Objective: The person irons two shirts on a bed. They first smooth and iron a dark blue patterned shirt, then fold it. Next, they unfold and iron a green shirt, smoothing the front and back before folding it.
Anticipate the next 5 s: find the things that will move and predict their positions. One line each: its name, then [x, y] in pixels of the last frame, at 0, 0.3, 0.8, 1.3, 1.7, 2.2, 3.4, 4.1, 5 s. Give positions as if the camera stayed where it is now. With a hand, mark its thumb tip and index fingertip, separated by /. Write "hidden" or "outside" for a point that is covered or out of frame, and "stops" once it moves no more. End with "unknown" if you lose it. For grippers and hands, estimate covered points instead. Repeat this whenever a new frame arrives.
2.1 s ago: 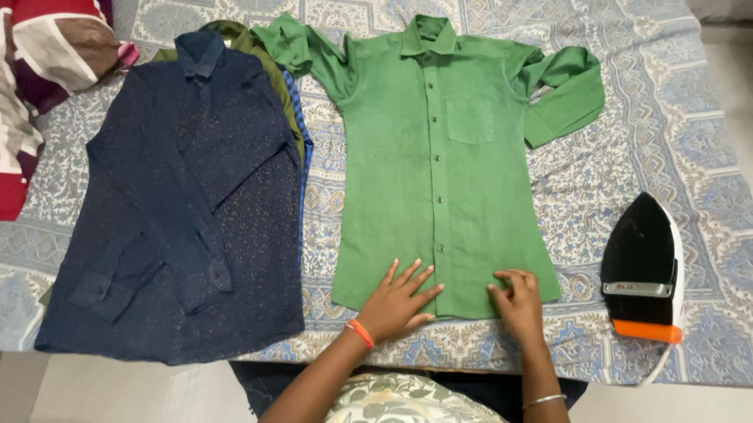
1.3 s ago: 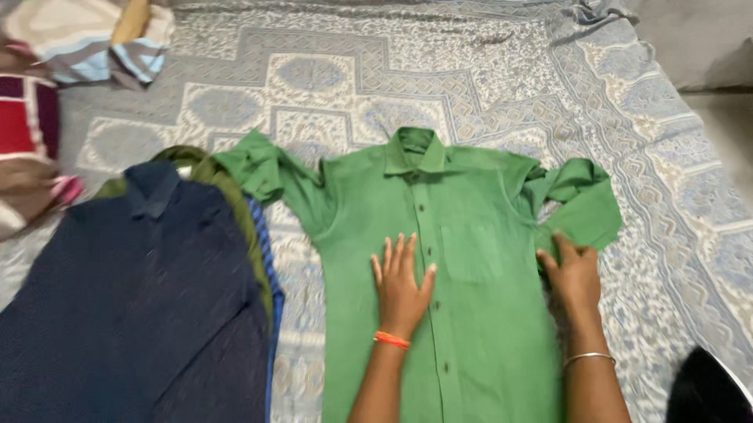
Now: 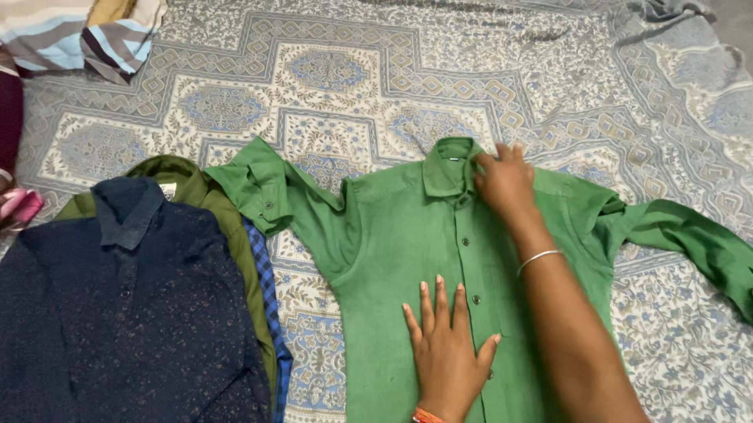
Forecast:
green button-up shirt: [473, 317] [470, 321] [474, 324] [465, 336] stops
left hand: [495, 337]/[456, 287] [492, 337]/[453, 284] [498, 344]/[471, 289] [500, 350]/[472, 295] [498, 350]/[470, 293] [495, 344]/[470, 289] outside outside outside
right hand: [472, 174]/[474, 155] [356, 243]/[351, 209] [636, 249]/[667, 217] [536, 220]/[535, 191] [546, 336]/[576, 290] [556, 338]/[591, 296] outside outside outside

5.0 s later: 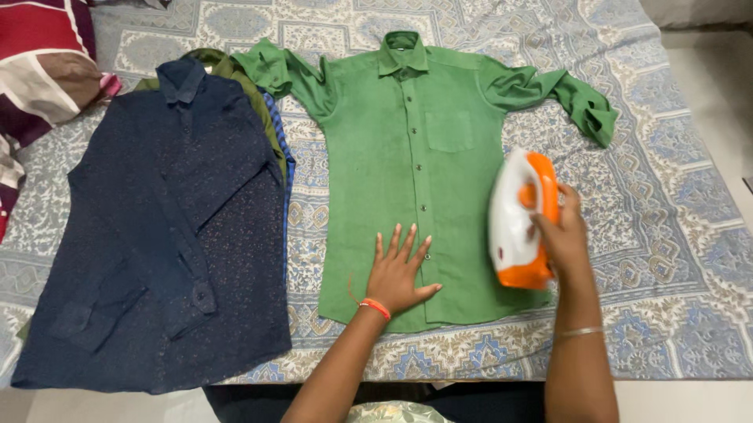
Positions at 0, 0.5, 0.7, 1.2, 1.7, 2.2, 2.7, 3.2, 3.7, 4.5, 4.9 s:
white and orange iron: [524, 219] [455, 164] [462, 129] [488, 160] [511, 257] [491, 258] [507, 312] [401, 209] [384, 109] [381, 139] [371, 227]
left hand: [439, 286]/[428, 236] [440, 291]/[429, 239] [441, 290]/[429, 237] [438, 284]/[428, 234] [446, 287]/[429, 234] [442, 277]/[422, 227] [390, 248]/[363, 213] [378, 248]/[360, 216] [383, 252]/[361, 216] [385, 251]/[361, 217] [362, 262]/[349, 237]
right hand: [534, 218]/[555, 185] [451, 141]/[466, 127] [459, 103]/[474, 95] [481, 138]/[497, 128] [509, 245]/[517, 217] [492, 256]/[486, 223] [502, 311]/[498, 275] [395, 186]/[411, 171] [374, 79]/[387, 75] [368, 113]/[380, 108] [357, 211]/[369, 192]

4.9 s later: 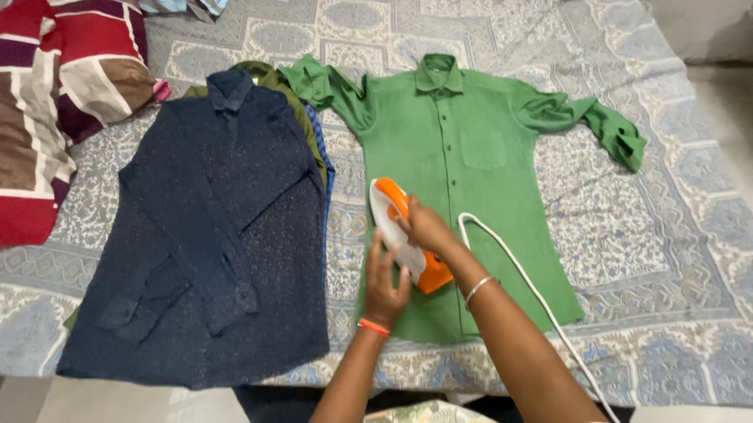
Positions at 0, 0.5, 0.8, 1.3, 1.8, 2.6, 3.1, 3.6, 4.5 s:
white and orange iron: [407, 235] [425, 311] [479, 318] [573, 267] [543, 261] [554, 284] [518, 229] [490, 149] [535, 170]
left hand: [405, 267]/[394, 242] [389, 272]/[375, 240] [418, 270]/[400, 237] [476, 314]/[480, 269] [475, 302]/[474, 266] [480, 316]/[465, 261] stops
right hand: [398, 219]/[408, 201] [412, 299]/[423, 270] [473, 301]/[477, 271] [572, 253]/[579, 224] [535, 247]/[539, 222] [544, 265]/[555, 249] [509, 211]/[521, 192] [485, 130]/[494, 127] [532, 152]/[544, 143]

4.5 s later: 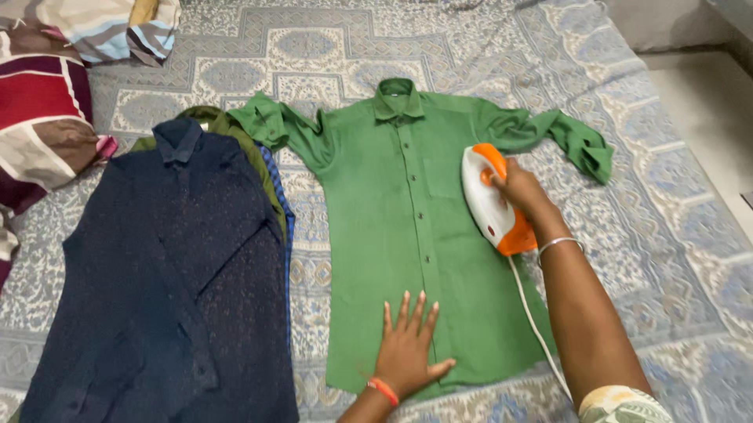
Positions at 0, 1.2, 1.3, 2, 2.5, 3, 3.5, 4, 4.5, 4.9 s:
green button-up shirt: [421, 230] [421, 230] [421, 230] [421, 230] [421, 230] [421, 230] [421, 230] [413, 236] [415, 240] [424, 253]
white and orange iron: [495, 200] [613, 398] [652, 360] [694, 313] [684, 290] [682, 306] stops
left hand: [452, 362]/[432, 303] [450, 359]/[429, 302] [448, 356]/[428, 302] [447, 332]/[430, 288] [448, 329]/[429, 286] [445, 319]/[427, 284] [440, 293]/[425, 258] [439, 292]/[417, 248] [444, 351]/[436, 335] [369, 309]/[373, 290]
right hand: [492, 177]/[504, 165] [618, 381]/[608, 351] [677, 367]/[676, 334] [704, 325]/[734, 321] [675, 297]/[732, 306] [600, 342]/[631, 346] [536, 229]/[545, 214] [539, 195]/[551, 182] [462, 291]/[466, 274] [412, 357]/[403, 330]

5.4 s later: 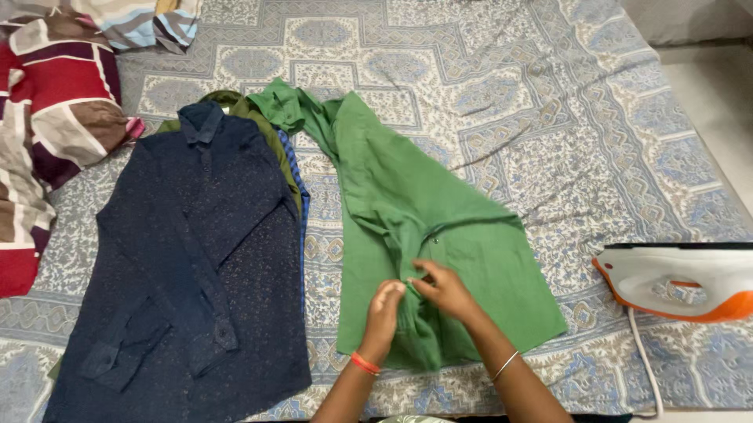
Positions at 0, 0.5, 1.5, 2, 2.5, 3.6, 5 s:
green button-up shirt: [424, 241] [409, 259] [418, 262] [461, 269] [514, 292] [425, 169] [424, 184]
left hand: [395, 292]/[404, 288] [376, 286]/[361, 273] [387, 334]/[396, 319] [352, 295]/[361, 291] [343, 250]/[359, 253] [449, 278]/[409, 231] [421, 291]/[416, 264]
right hand: [413, 282]/[414, 263] [412, 342]/[403, 339] [454, 227]/[452, 220] [587, 220]/[567, 207] outside/[742, 216] [526, 181]/[523, 173] [429, 306]/[427, 288]

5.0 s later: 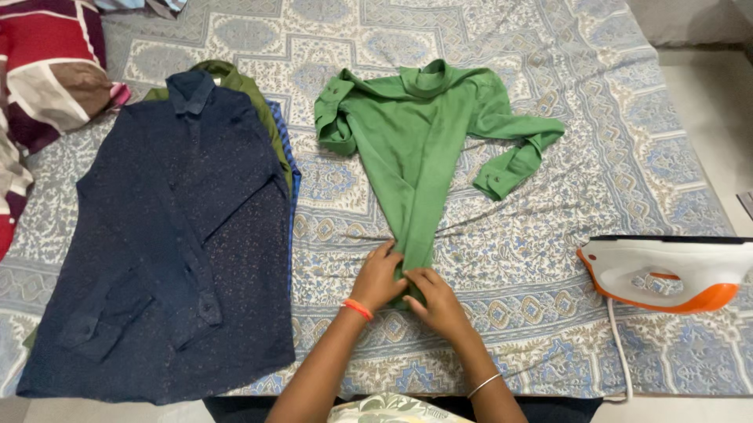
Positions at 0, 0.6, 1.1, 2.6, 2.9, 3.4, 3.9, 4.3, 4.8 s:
green button-up shirt: [418, 170] [418, 168] [423, 186] [423, 205] [431, 202] [430, 197] [427, 197] stops
left hand: [408, 277]/[404, 251] [413, 280]/[411, 262] [341, 286]/[344, 285] [320, 299]/[310, 295] [407, 341]/[409, 329] [427, 314]/[426, 308] [434, 333]/[433, 319] [416, 303]/[408, 274] [400, 295]/[398, 287]
right hand: [414, 292]/[414, 275] [440, 274]/[442, 267] [503, 284]/[506, 262] [524, 318]/[544, 301] [485, 346]/[474, 323] [458, 311]/[458, 291] [465, 303]/[468, 297] [442, 298]/[449, 283] [440, 330]/[444, 320]

